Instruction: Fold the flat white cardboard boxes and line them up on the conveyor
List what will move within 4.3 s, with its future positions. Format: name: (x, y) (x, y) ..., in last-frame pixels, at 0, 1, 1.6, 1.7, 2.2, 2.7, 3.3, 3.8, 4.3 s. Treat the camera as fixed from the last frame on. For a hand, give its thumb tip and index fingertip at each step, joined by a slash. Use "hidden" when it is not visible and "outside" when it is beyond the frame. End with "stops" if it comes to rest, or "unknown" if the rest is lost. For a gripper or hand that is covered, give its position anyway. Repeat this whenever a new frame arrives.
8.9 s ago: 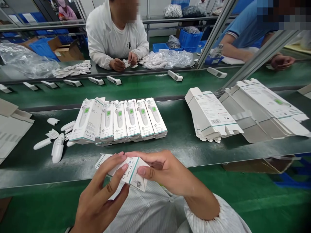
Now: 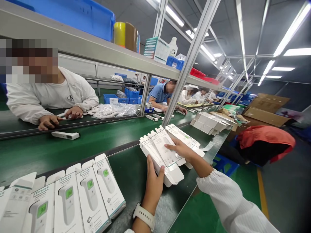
stack of flat white boxes: (158, 159) (162, 164) stops
white thermometer box: (166, 148) outside hidden hidden hidden hidden hidden hidden hidden
left hand: (163, 164)/(149, 155) outside unknown

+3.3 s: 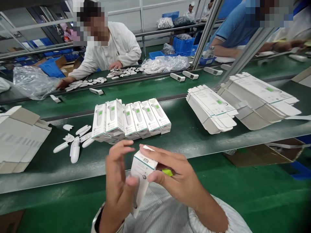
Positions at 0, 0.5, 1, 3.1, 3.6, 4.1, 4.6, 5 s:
white thermometer box: (142, 176) (127, 167) (118, 160) (125, 114) stops
white thermometer box: hidden hidden hidden (210, 106) (238, 97) (180, 144) (164, 144) (158, 143)
left hand: (141, 172)/(132, 148) (132, 174)/(140, 165) (121, 173)/(126, 161) unknown
right hand: (145, 178)/(143, 150) (140, 172)/(132, 149) (125, 160)/(119, 149) (212, 99)/(218, 94) (238, 92)/(248, 94) (180, 162)/(160, 118) (158, 159)/(151, 121) (155, 133)/(158, 127)

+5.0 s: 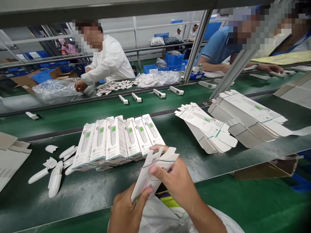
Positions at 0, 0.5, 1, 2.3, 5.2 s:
white thermometer box: (152, 175) (144, 190) (156, 196) (139, 206) (127, 135)
left hand: (152, 189)/(151, 190) (138, 179)/(141, 173) (160, 208)/(143, 180) (141, 215)/(131, 182) unknown
right hand: (147, 169)/(151, 155) (142, 195)/(137, 168) (155, 192)/(149, 166) (142, 216)/(138, 177) (201, 117)/(210, 106)

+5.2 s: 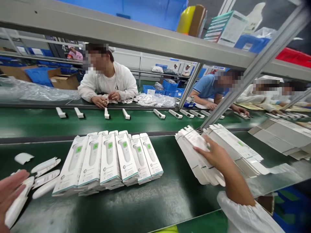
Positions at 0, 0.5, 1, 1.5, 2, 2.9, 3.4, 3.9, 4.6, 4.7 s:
white thermometer box: (198, 146) (199, 163) (201, 215) outside (166, 223) outside outside outside outside outside

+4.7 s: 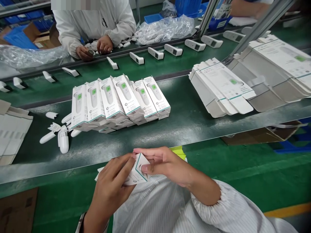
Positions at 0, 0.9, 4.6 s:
white thermometer box: (130, 170) (130, 168) (145, 105)
right hand: (137, 169)/(132, 149) (130, 166)/(123, 157) unknown

